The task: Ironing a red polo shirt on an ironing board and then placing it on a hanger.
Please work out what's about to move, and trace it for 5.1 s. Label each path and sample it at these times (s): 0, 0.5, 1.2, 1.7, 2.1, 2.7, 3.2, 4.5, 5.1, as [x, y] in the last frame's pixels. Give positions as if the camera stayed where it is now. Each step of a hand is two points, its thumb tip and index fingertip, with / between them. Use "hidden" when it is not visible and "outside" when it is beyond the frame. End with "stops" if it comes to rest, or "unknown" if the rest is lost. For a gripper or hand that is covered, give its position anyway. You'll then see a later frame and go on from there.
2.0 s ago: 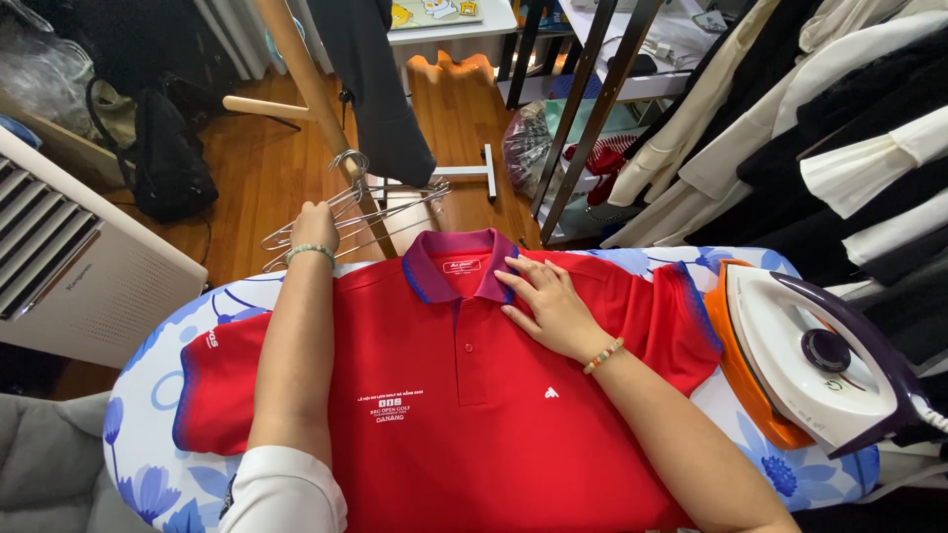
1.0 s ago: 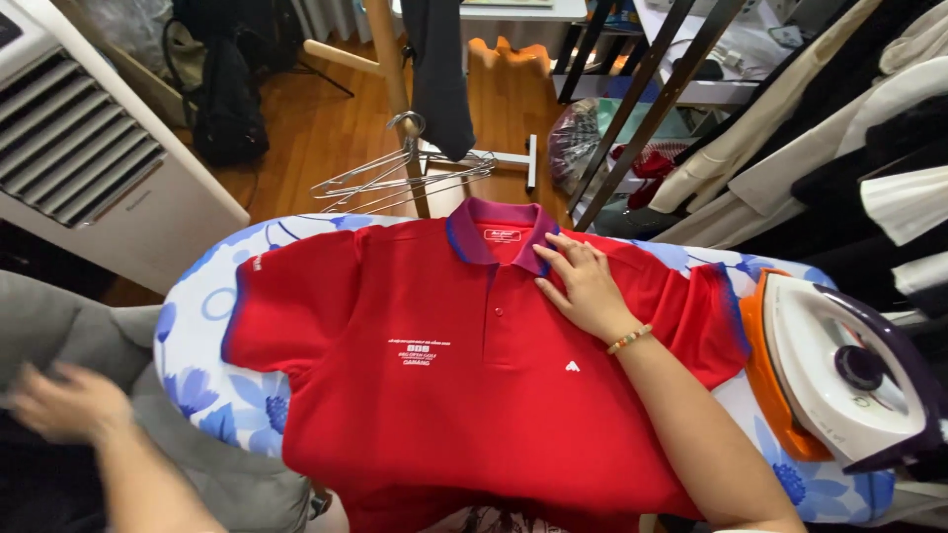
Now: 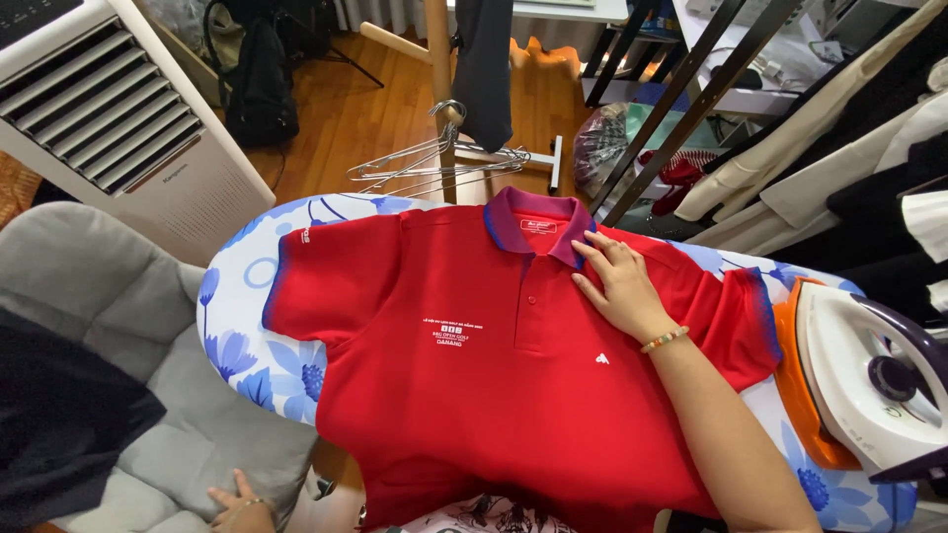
white wire hanger: hidden hidden hidden hidden hidden hidden hidden [466, 144] [505, 143]
left hand: [276, 499]/[230, 465] [152, 249]/[147, 240] [442, 186]/[436, 172] [430, 156]/[433, 129] [428, 145]/[430, 148] [427, 156]/[434, 154] [428, 154]/[438, 152] [428, 158]/[435, 160] [427, 164]/[436, 161]
right hand: [575, 277]/[573, 243] [574, 273]/[571, 242] [575, 269]/[572, 241] [574, 267]/[572, 241] [573, 267]/[573, 242] [573, 268]/[572, 243] [556, 188]/[561, 175] [471, 107]/[472, 112] [522, 110]/[521, 116]

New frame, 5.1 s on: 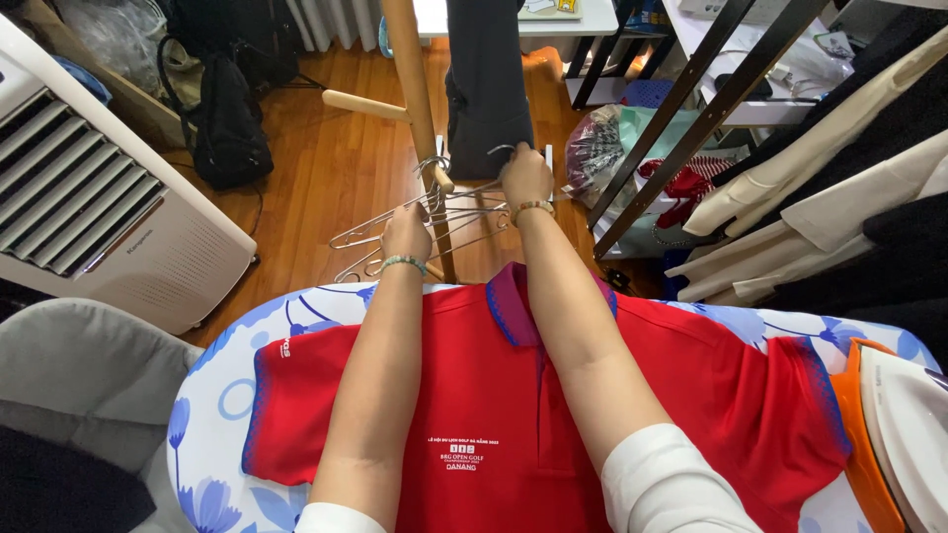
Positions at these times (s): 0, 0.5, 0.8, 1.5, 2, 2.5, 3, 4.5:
white wire hanger: [501, 192] [553, 181] [594, 175] [635, 143] [734, 267] [677, 356] [658, 283] [522, 291]
left hand: [414, 226]/[425, 221] [415, 228]/[428, 220] [424, 224]/[437, 220] [410, 238]/[416, 230] [405, 172]/[407, 170] [581, 354]/[583, 338] [499, 256]/[497, 252] [503, 290]/[487, 286]
right hand: [517, 156]/[516, 160] [582, 155]/[574, 154] [637, 141]/[627, 135] [665, 82]/[662, 71] [842, 99]/[805, 76] [685, 238]/[680, 217] [768, 282]/[788, 303] [598, 279]/[610, 274]

